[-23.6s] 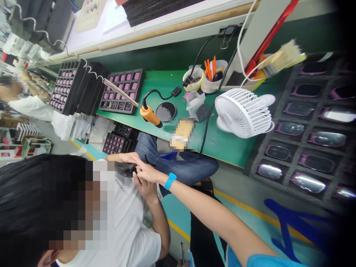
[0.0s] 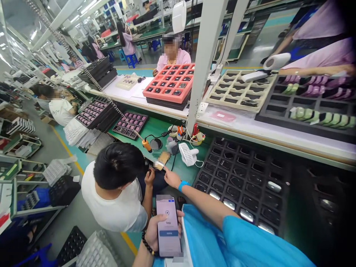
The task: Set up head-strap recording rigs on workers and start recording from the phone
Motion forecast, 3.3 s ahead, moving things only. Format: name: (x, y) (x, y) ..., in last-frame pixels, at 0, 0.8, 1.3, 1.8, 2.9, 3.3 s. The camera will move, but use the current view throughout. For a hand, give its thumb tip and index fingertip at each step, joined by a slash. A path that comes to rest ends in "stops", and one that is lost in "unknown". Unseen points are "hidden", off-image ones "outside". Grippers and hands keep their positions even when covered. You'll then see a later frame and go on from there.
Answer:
smartphone with lit screen: (168, 225) (165, 223) (155, 220) (154, 229) (153, 229) (152, 232)
left hand: (166, 214)/(182, 214) (164, 209)/(176, 208) (153, 206)/(161, 204) (150, 213)/(158, 210) stops
right hand: (166, 176)/(165, 166) (164, 173)/(162, 165) (167, 174)/(164, 164) (167, 173)/(164, 162) (149, 168)/(147, 158) (146, 166)/(144, 156)

